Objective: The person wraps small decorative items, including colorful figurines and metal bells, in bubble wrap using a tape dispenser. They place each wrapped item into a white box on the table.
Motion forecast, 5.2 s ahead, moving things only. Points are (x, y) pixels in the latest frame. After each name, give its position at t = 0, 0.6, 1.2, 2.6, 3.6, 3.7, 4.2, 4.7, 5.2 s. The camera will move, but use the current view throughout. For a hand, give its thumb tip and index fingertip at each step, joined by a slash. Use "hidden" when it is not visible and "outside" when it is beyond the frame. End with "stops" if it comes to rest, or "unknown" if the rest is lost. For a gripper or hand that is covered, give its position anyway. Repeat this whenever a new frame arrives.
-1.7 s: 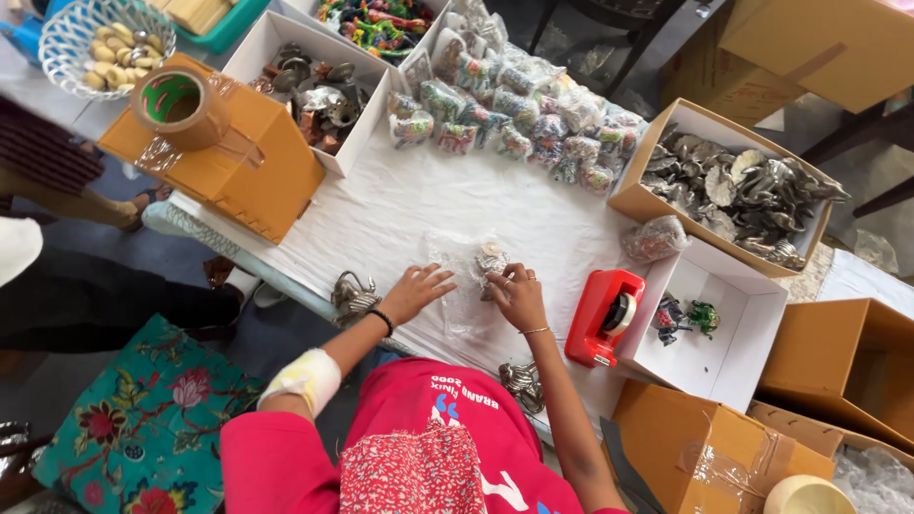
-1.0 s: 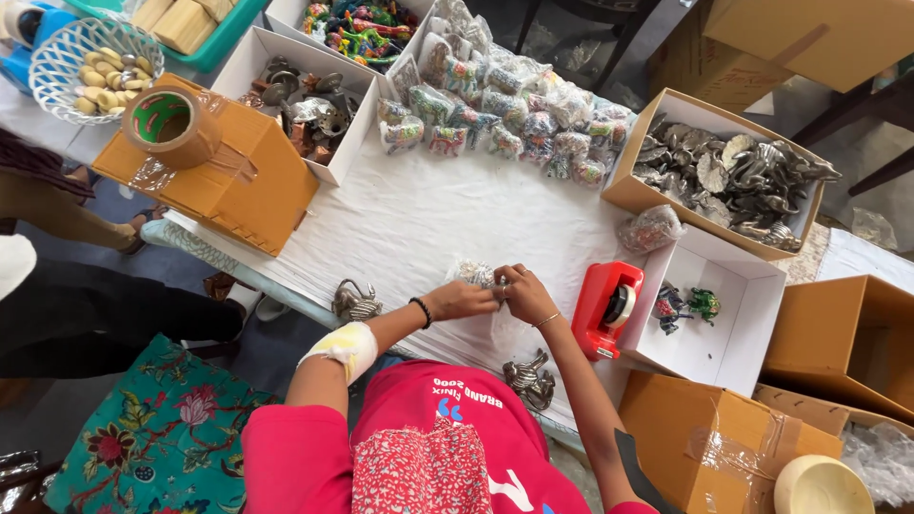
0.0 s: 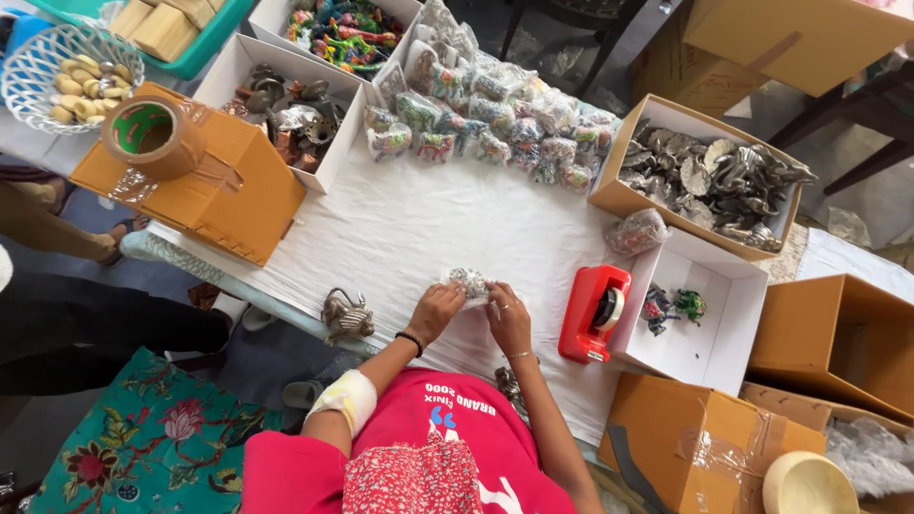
silver metal figurine: (468, 286) (477, 285) (478, 308) (485, 302) (476, 301) (477, 300) (477, 298) (488, 300) (503, 281)
clear bubble wrap sheet: (468, 288) (477, 289) (478, 310) (488, 301) (483, 300) (486, 299) (486, 296) (494, 299) (499, 287)
left hand: (458, 301)/(464, 292) (479, 284)/(477, 262) (473, 309)/(483, 296) (470, 302)/(485, 295) (472, 302)/(478, 293) (474, 296)/(477, 291) (477, 289)/(480, 284) (483, 287)/(479, 266) (484, 285)/(494, 268)
right hand: (487, 302)/(488, 293) (494, 285)/(501, 280) (498, 297)/(498, 289) (581, 366)/(591, 370) (472, 297)/(505, 280) (474, 296)/(506, 279) (475, 295)/(507, 275) (501, 305)/(536, 306) (504, 294)/(520, 277)

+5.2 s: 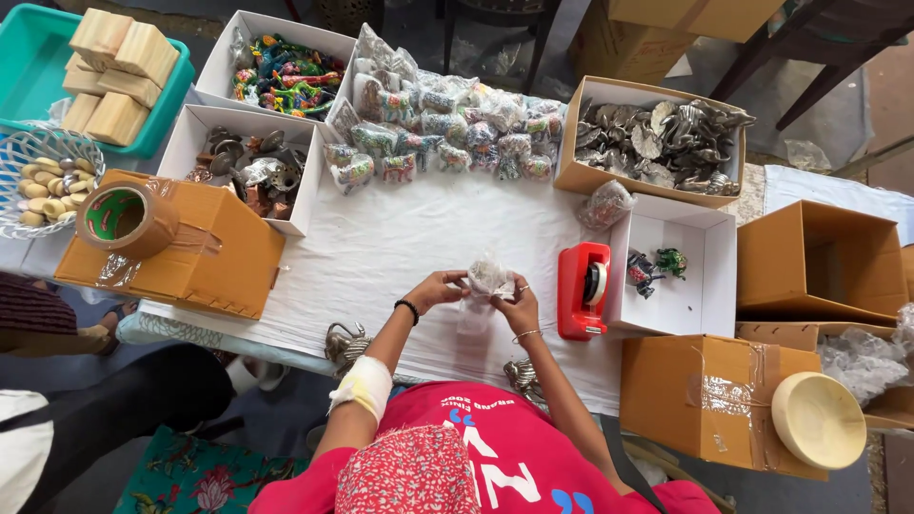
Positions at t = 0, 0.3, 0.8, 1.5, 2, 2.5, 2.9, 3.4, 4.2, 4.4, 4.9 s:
clear bubble wrap sheet: (484, 290) (489, 283) (487, 280) (484, 281) (486, 280) (497, 272) (485, 268) stops
left hand: (470, 291)/(475, 273) (475, 287)/(478, 267) (483, 278)/(476, 264) (482, 278)/(476, 268) (486, 265)/(481, 260) (497, 254)/(496, 253) (494, 267)/(492, 249) (488, 247)/(496, 254) (482, 244)/(494, 254) (478, 242)/(492, 247) (489, 245)/(498, 255)
right hand: (491, 295)/(502, 275) (493, 295)/(503, 271) (499, 300)/(511, 249) (504, 260)/(504, 252) (505, 240)/(501, 241) (502, 249)/(500, 237) (504, 231)/(485, 227) (497, 245)/(497, 238) (490, 252)/(493, 245) (492, 245)/(495, 231) (499, 238)/(492, 234)

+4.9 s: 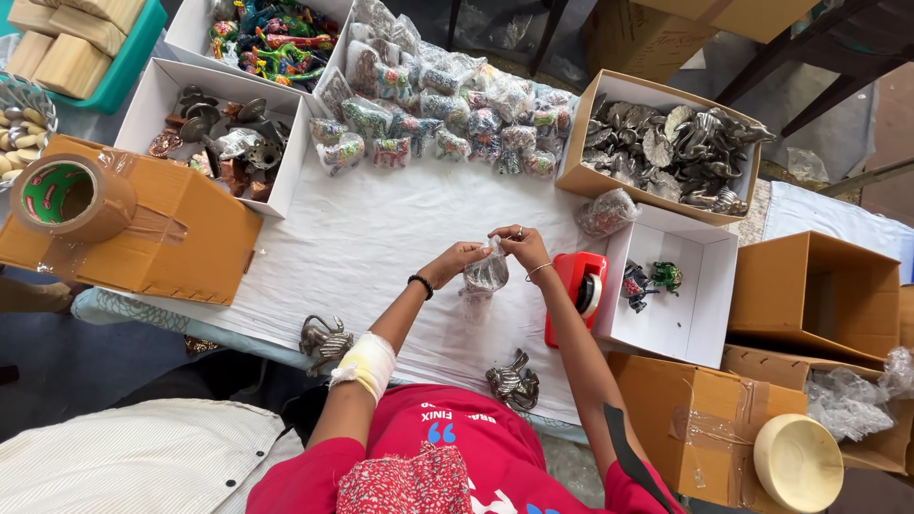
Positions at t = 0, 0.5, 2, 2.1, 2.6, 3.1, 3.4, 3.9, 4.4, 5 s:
silver metal figurine: (484, 271) (482, 272) (490, 278) (482, 285) (476, 287) (466, 271) (460, 260) (472, 246) (468, 243) (467, 282)
clear bubble wrap sheet: (484, 271) (481, 277) (489, 281) (481, 288) (474, 291) (466, 271) (460, 260) (472, 246) (468, 243) (467, 282)
left hand: (489, 248)/(497, 258) (484, 261)/(496, 248) (489, 273)/(477, 246) (486, 277)/(477, 247) (477, 287)/(475, 276) (463, 266)/(468, 264) (462, 250)/(460, 235) (468, 244)/(470, 229) (462, 240)/(466, 229) (437, 308)/(466, 311)
right hand: (500, 240)/(492, 235) (495, 252)/(494, 242) (488, 299)/(492, 278) (508, 302)/(514, 284) (576, 328)/(571, 327) (569, 350)/(577, 352) (554, 367)/(564, 372) (474, 243)/(488, 254) (479, 257)/(478, 262) (467, 306)/(480, 276)

